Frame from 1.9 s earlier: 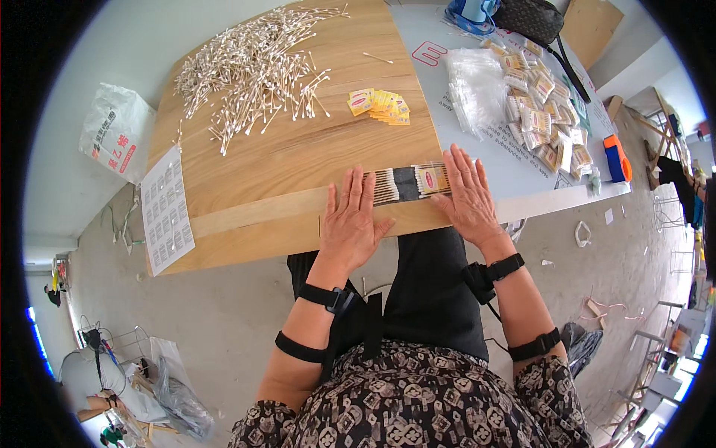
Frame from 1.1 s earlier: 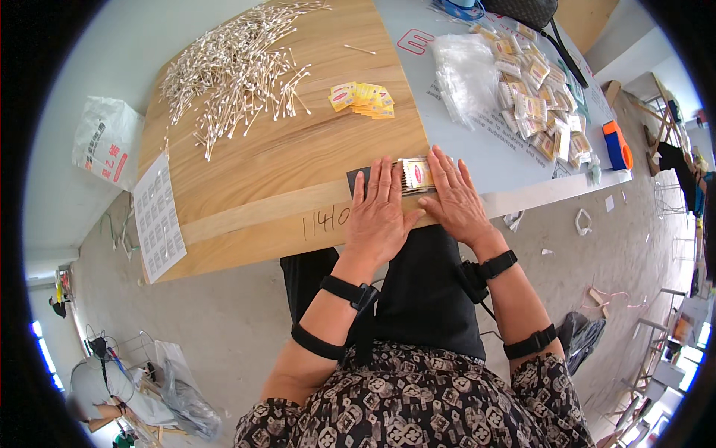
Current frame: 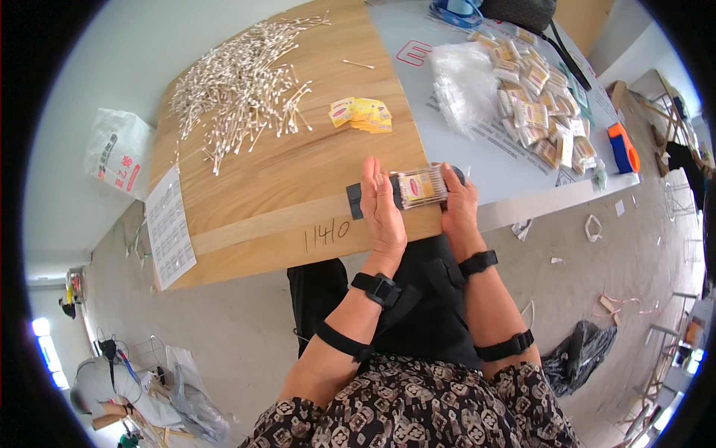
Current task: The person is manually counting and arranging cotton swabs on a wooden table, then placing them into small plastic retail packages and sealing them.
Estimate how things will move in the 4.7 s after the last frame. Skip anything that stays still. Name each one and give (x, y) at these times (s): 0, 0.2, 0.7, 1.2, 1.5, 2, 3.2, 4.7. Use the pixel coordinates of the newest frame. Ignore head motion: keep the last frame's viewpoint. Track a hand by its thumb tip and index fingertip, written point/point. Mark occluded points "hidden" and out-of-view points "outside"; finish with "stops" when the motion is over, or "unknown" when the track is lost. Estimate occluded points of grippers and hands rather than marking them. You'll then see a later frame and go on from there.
bunch of cotton swabs: hidden hidden (297, 110) (308, 186) (296, 190) (296, 190) (333, 206) (342, 202)
left hand: (377, 177)/(369, 156) (358, 160)/(346, 147) (306, 128)/(302, 116) (303, 202)/(307, 180) (156, 190)/(156, 184) (329, 339)/(327, 313) (331, 217)/(329, 209) (338, 213)/(335, 198)
right hand: (443, 165)/(436, 167) (473, 174)/(477, 171) (353, 225)/(348, 218) (346, 204)/(344, 173) (342, 203)/(342, 167) (356, 213)/(355, 194) (350, 207)/(348, 194) (372, 180)/(370, 176)

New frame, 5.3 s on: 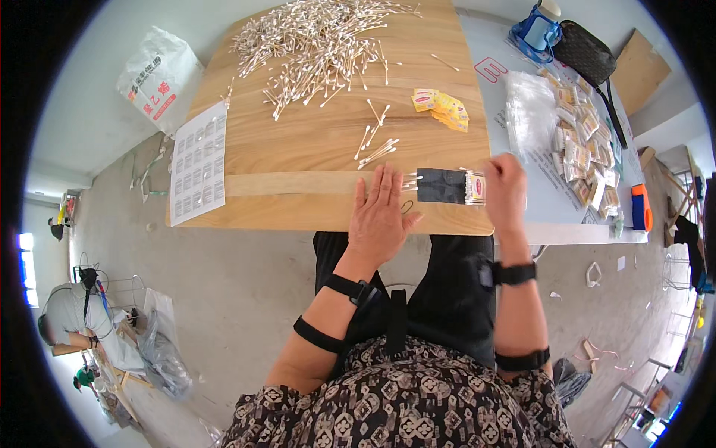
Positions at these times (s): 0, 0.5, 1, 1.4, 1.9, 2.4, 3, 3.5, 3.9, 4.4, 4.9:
right hand: (486, 165)/(491, 170) (537, 255)/(539, 236) (426, 166)/(419, 153) (420, 172)/(418, 156) (408, 194)/(410, 184) (403, 196)/(409, 181) (405, 194)/(409, 183) stops

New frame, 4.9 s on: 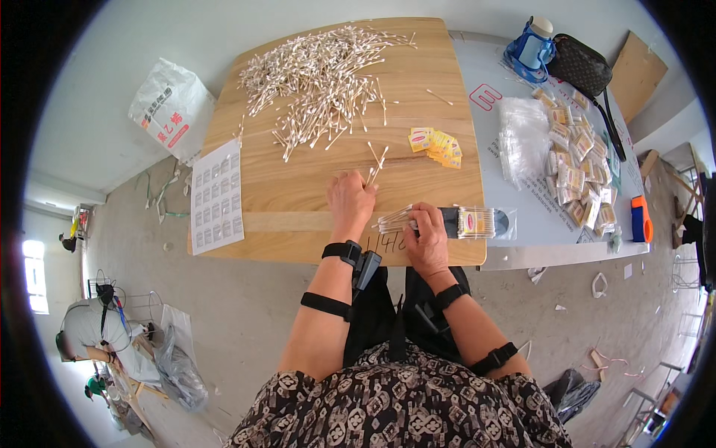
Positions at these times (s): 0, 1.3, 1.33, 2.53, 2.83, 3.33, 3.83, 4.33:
bunch of cotton swabs: (395, 221) (392, 223) (391, 223) (400, 219) (406, 218) (412, 216) (413, 220) (417, 219)
left hand: (370, 185)/(360, 188) (371, 164)/(372, 162) (367, 163)/(368, 160) (396, 219)/(379, 190) (379, 196)/(373, 180) (392, 200)/(385, 178) (410, 245)/(403, 206) unknown
right hand: (409, 228)/(412, 216) (406, 229)/(409, 213) (406, 229)/(409, 213) (441, 203)/(435, 191) (434, 197)/(427, 186) (427, 197)/(427, 183) (423, 232)/(419, 207) (439, 201)/(432, 188)

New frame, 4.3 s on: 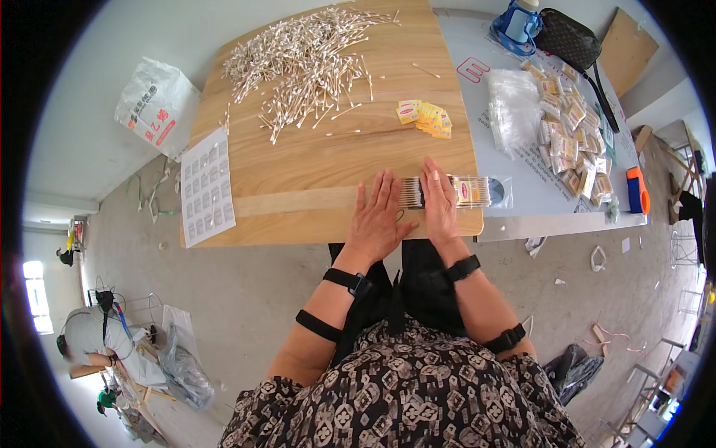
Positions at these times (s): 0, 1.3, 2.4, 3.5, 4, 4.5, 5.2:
bunch of cotton swabs: (409, 193) hidden hidden (444, 191) (460, 193) hidden hidden
right hand: (431, 173)/(423, 160) (440, 194)/(438, 177) (464, 214)/(479, 176) (504, 186)/(494, 185) (486, 177)/(478, 176) (485, 176)/(476, 175) (407, 210)/(405, 193)

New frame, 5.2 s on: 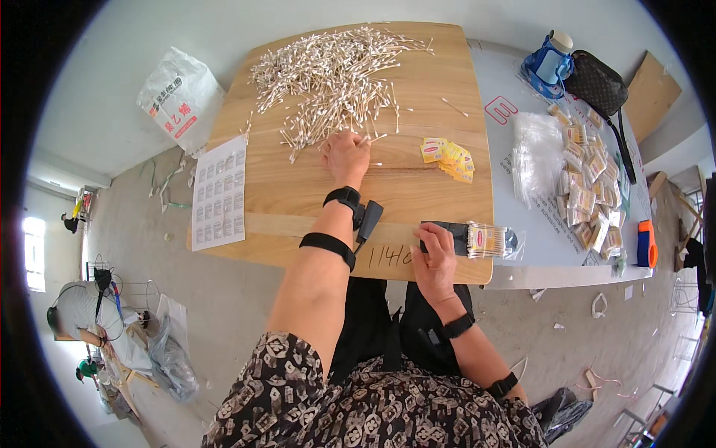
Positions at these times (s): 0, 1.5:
bunch of cotton swabs: (360, 139) (377, 224)
left hand: (366, 146)/(358, 143) (347, 168)/(340, 153)
right hand: (418, 249)/(419, 233) (387, 241)/(387, 216)

